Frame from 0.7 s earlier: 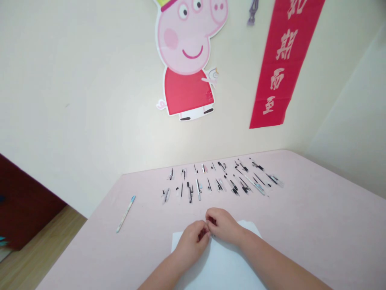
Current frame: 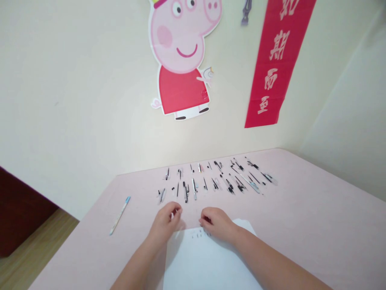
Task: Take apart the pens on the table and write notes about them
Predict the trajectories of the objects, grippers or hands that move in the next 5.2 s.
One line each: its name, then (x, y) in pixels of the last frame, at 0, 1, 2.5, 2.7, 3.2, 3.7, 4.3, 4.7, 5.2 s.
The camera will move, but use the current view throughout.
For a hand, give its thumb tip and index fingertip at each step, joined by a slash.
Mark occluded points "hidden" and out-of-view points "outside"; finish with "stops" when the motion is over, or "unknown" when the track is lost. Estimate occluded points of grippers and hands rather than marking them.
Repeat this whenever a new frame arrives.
white pen barrel: (119, 217) (121, 213) (193, 216) (193, 217) (195, 216) (194, 217) (193, 216) stops
light blue pen cap: (127, 200) (128, 200) (199, 214) (198, 215) (200, 214) (199, 215) (200, 213) (206, 204) (210, 209)
left hand: (179, 211)/(180, 213) (126, 208)/(120, 211) (195, 220)/(200, 217) (196, 220)/(200, 218) (194, 220)/(198, 220) (196, 220)/(199, 219) (196, 220)/(199, 213) (189, 218)/(192, 218) (189, 219)/(193, 220)
right hand: (203, 221)/(204, 224) (203, 220)/(204, 225) (200, 210)/(201, 214) (199, 212)/(200, 215) (198, 216)/(199, 216) (198, 216)/(199, 217) (199, 214)/(200, 215) (207, 206)/(205, 204) (209, 209)/(206, 210)

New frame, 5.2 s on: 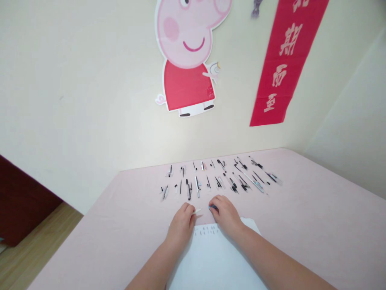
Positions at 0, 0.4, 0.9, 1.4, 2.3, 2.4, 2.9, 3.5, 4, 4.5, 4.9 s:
right hand: (213, 207)/(209, 208) (210, 207)/(205, 205) (206, 208)/(206, 212) (204, 211)/(208, 220) (204, 213)/(206, 218) (204, 214)/(205, 216) (205, 211)/(208, 219) (205, 213)/(208, 221) (205, 212)/(208, 219) (206, 212)/(206, 217) (208, 210)/(205, 210)

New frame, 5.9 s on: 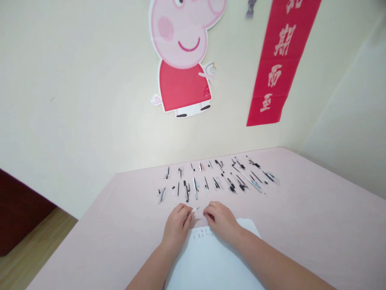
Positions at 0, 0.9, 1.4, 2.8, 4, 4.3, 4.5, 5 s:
blue ink refill: (198, 208) (203, 213) (202, 210) (202, 210) (200, 216) (198, 217) (197, 218) (195, 219)
left hand: (192, 212)/(195, 214) (194, 217)/(198, 216) (192, 215)/(196, 215) (192, 212)/(196, 211) (198, 218)/(204, 213) (195, 220)/(201, 212) (194, 222)/(197, 214) (188, 221)/(192, 223)
right hand: (208, 215)/(204, 218) (204, 217)/(200, 212) (206, 209)/(205, 211) (207, 202)/(208, 205) (207, 217)/(206, 216) (210, 213)/(207, 212) (215, 207)/(210, 205) (215, 207)/(210, 203)

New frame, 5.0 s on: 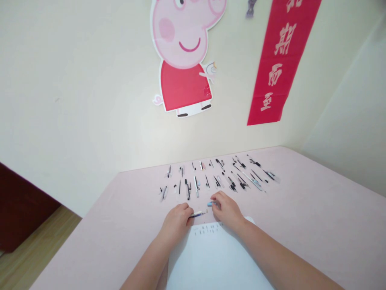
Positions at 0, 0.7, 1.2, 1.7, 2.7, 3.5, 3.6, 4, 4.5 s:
white pen barrel: (197, 213) (195, 211) (194, 210) (192, 200) (200, 228) (194, 222) (192, 221) (164, 198) (152, 171)
light blue pen cap: (210, 204) (210, 206) (209, 210) (210, 210) (201, 216) (197, 215) (196, 215) (166, 194) hidden
blue ink refill: (196, 216) (193, 215) (190, 211) (188, 207) hidden hidden hidden hidden hidden
left hand: (189, 218)/(193, 220) (187, 217)/(190, 218) (186, 216)/(191, 216) (193, 208)/(196, 205) (200, 212)/(201, 210) (197, 209)/(199, 207) (195, 208)/(197, 205) (166, 189)/(170, 187) (156, 173)/(153, 172)
right hand: (215, 205)/(211, 201) (209, 211)/(207, 204) (207, 214)/(203, 211) (207, 211)/(203, 212) (206, 213)/(201, 212) (202, 216)/(195, 213) (203, 215)/(196, 212) (207, 211)/(199, 206) (207, 207)/(199, 203)

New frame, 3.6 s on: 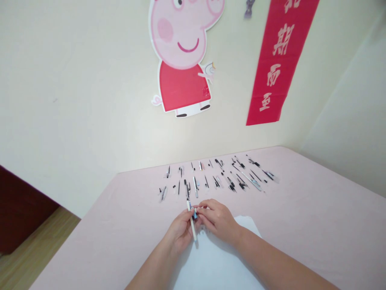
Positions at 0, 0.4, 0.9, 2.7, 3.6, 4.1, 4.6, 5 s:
white pen barrel: (192, 222) (163, 199) (152, 171) (156, 170) (155, 173) stops
light blue pen cap: (195, 216) (166, 195) hidden hidden hidden (152, 174) stops
left hand: (194, 209)/(196, 206) (166, 190)/(169, 188) (155, 174)/(152, 172) (156, 179)/(155, 172) (161, 176)/(161, 168) (215, 276)/(221, 247) (208, 274)/(218, 247) (220, 250)/(224, 244)
right hand: (203, 216)/(195, 213) (206, 212)/(198, 207) (207, 208)/(198, 203) (207, 206)/(200, 199) (207, 205)/(200, 198) (209, 202)/(202, 199) (209, 205)/(206, 208) (208, 207)/(205, 211)

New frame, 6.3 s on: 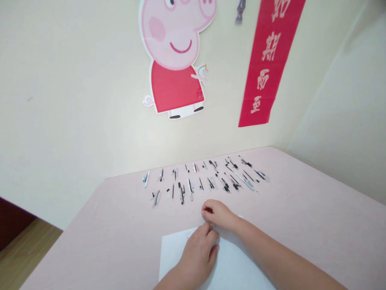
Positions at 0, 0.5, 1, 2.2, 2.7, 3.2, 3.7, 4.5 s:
black and clear pen parts: (247, 163) (247, 163) (247, 163) (238, 158) (236, 158) (224, 170) (206, 188) (203, 205)
left hand: (214, 248)/(219, 244) (213, 247)/(219, 243) (211, 247)/(218, 239) (213, 245)/(218, 238) (212, 244)/(218, 238) (212, 244)/(218, 238) (210, 240)/(215, 237) (201, 223)/(204, 219)
right hand: (205, 212)/(202, 215) (243, 165)/(242, 167) (248, 163)/(250, 161) (240, 162)/(243, 161) (238, 167)/(241, 163) unknown

